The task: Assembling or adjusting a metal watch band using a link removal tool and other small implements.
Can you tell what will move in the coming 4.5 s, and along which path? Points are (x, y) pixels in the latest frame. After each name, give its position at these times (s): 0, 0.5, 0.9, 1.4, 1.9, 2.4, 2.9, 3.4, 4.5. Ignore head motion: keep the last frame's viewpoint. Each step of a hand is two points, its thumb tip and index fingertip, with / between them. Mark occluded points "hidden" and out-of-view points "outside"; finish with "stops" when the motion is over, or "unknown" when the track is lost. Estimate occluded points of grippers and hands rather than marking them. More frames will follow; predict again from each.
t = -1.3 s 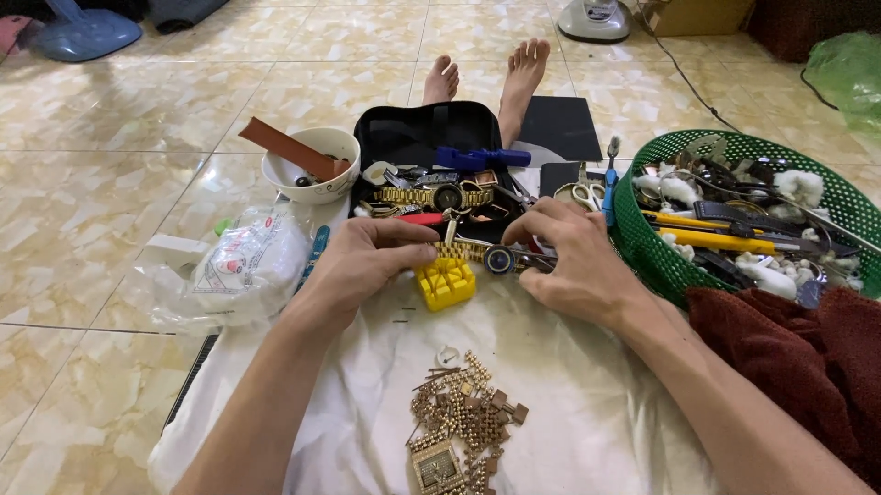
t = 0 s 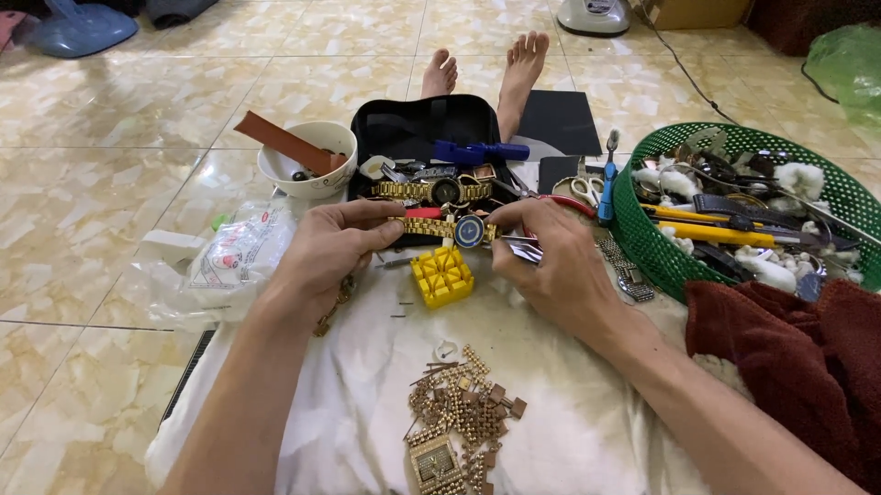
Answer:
gold metal-band watch with dark round dial: (468, 231) (479, 232) (438, 231) (443, 240) (447, 250) (479, 247) (484, 244) (454, 248) (452, 248)
yellow plastic watch band holder: (442, 276) (442, 276) (441, 277) (471, 225) (427, 170) stops
left hand: (407, 228)/(404, 208) (421, 234)/(426, 213) (433, 236)/(436, 210) (432, 249)/(440, 228) (437, 263)/(447, 243) (428, 257)/(440, 239) (433, 261)/(446, 237) (452, 263)/(449, 229) (454, 264)/(434, 243)
right hand: (490, 244)/(489, 228) (513, 233)/(502, 221) (449, 312)/(439, 253) (462, 260)/(479, 199) (434, 187)/(440, 152) (407, 307)/(405, 302) (435, 283)/(424, 281) (460, 246)/(446, 232) (456, 252)/(443, 226)

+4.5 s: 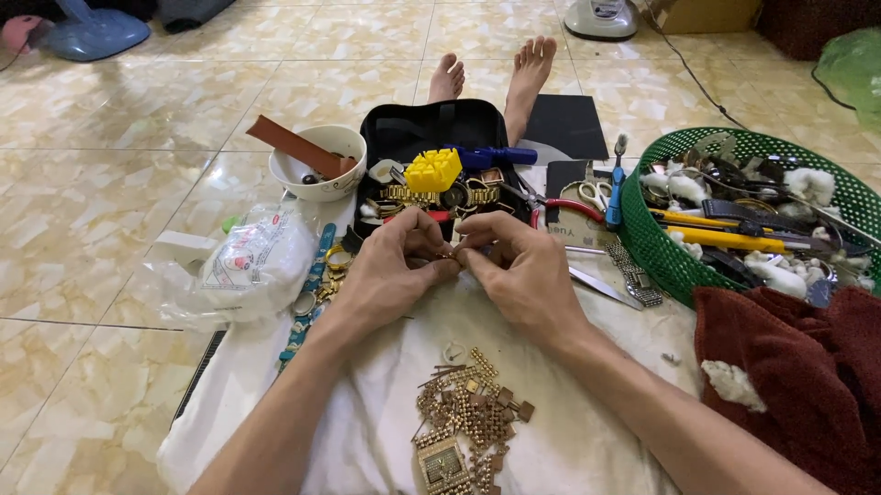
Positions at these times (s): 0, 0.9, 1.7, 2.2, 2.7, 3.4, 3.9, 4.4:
gold metal-band watch with dark round dial: (461, 252) (476, 259) (476, 257) (477, 257) (483, 267) (492, 266) (504, 268) (504, 270)
thin steel pin tool: (581, 249) (581, 249) (581, 249) (581, 249) (581, 249) (581, 249) (543, 245) (521, 238)
left hand: (463, 268)/(443, 247) (458, 279)/(453, 254) (455, 271)/(453, 244) (449, 267)/(456, 242) (455, 269)/(458, 238) (453, 268)/(457, 252) stops
right hand: (465, 256)/(453, 230) (462, 270)/(448, 257) (466, 271)/(447, 247) (465, 268)/(446, 245) (463, 270)/(456, 250) (464, 278)/(458, 262) (522, 243)/(520, 241) (533, 245)/(521, 232)

